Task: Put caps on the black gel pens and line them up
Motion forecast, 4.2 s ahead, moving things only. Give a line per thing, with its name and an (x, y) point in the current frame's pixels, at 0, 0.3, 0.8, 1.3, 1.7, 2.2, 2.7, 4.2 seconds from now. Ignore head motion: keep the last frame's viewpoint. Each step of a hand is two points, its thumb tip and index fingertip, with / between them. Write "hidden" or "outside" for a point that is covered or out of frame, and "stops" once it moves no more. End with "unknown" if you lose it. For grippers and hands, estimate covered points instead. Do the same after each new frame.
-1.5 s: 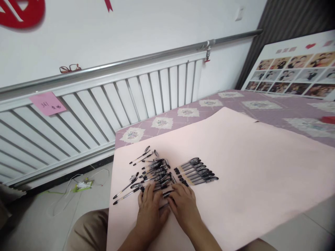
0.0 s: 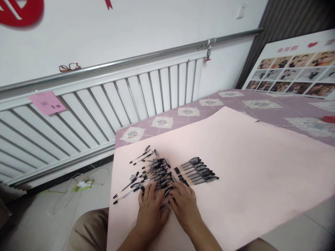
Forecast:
left hand: (165, 207)/(165, 189) (165, 207)/(164, 190) (164, 207)/(162, 192) (162, 202)/(160, 190) (161, 203)/(160, 192) (158, 199)/(160, 193) (156, 198)/(159, 196) (159, 205)/(161, 205)

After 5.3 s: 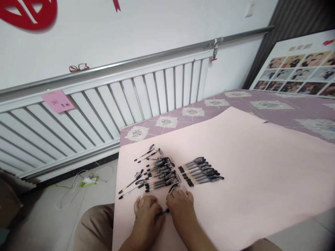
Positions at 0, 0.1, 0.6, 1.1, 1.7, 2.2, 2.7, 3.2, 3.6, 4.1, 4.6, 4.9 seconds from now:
black gel pen: (160, 213) (162, 213) (165, 210) (167, 206) (169, 204) stops
small silver pen tip: hidden hidden hidden (183, 193) (180, 198) (178, 199) (178, 201) (179, 202) (178, 201) hidden hidden hidden
left hand: (158, 214)/(162, 212) (160, 213)/(164, 212) (165, 211)/(169, 209) (166, 208)/(170, 209) (170, 209)/(174, 207) (170, 209)/(174, 208) (170, 210)/(174, 209) (169, 208)/(173, 207) (168, 208)/(173, 203) (167, 207)/(172, 199) stops
right hand: (171, 199)/(168, 202) (172, 200)/(168, 202) (177, 196)/(171, 191) (183, 192)/(182, 190) (180, 195)/(179, 194) (179, 199)/(177, 194) (179, 202)/(177, 199) (179, 203)/(176, 201) (179, 200)/(177, 202) (177, 196)/(178, 203) (177, 200)/(177, 203) (177, 200)/(181, 208)

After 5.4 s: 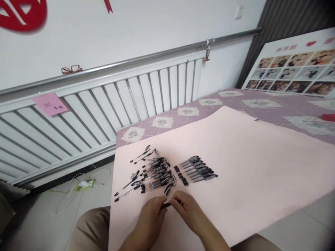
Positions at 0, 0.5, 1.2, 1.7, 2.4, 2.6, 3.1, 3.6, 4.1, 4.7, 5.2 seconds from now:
black gel pen: (165, 206) (165, 206) (165, 206) (165, 205) (163, 204) (163, 205) (164, 202) (165, 204) (165, 204) (159, 200) (154, 196)
left hand: (162, 210)/(167, 199) (162, 210)/(166, 199) (162, 210)/(167, 201) (162, 209)/(167, 201) (162, 208)/(168, 203) (163, 208)/(168, 204) (164, 205)/(171, 201) (165, 207)/(170, 199) (163, 205)/(166, 209) (158, 203)/(159, 204) (155, 198)/(153, 200)
right hand: (171, 198)/(175, 207) (171, 199)/(174, 205) (170, 198)/(175, 209) (170, 198)/(175, 207) (170, 198)/(172, 205) (170, 199)/(169, 203) (172, 199)/(169, 197) (172, 198)/(169, 196) (176, 193)/(177, 198) (178, 189)/(174, 188) (168, 194)/(164, 190)

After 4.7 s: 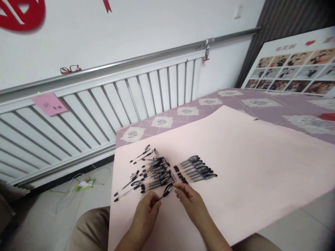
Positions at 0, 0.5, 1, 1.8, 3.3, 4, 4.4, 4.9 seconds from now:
black gel pen: (159, 199) (154, 195) (153, 196) (157, 204) (163, 204) (211, 189) (207, 185) (204, 184)
clear pen cap with black clip: (167, 188) (167, 188) (166, 196) (179, 192) (173, 199) (226, 188) (222, 183) (214, 181)
left hand: (158, 202)/(159, 204) (154, 198)/(153, 200) (154, 199)/(153, 200) (156, 206)/(158, 206) (158, 212)/(160, 201) (158, 211)/(159, 203) (158, 212)/(160, 204) (159, 212)/(161, 206)
right hand: (177, 189)/(174, 187) (168, 194)/(163, 190) (167, 196)/(168, 197) (178, 191)/(177, 188) (173, 200)/(170, 194) (224, 186)/(223, 178) (220, 184)/(222, 177) (219, 184)/(216, 179)

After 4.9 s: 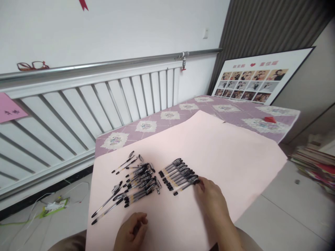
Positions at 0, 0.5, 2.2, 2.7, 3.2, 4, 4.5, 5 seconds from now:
right hand: (199, 184)/(197, 179) (196, 184)/(196, 178) (188, 188)/(198, 174) (187, 186)/(198, 174) (171, 187)/(170, 182) (151, 191)/(149, 192) (149, 195)/(148, 194) (148, 202)/(146, 202)

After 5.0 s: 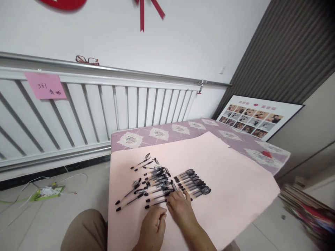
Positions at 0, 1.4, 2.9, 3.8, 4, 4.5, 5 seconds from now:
black gel pen: (158, 204) (158, 217) (161, 216) stops
right hand: (169, 202)/(167, 202) (175, 194)/(172, 196) (176, 215)/(176, 217) (175, 219)/(176, 221) (175, 221)/(175, 220) (175, 219)/(173, 223) (174, 219)/(175, 224)

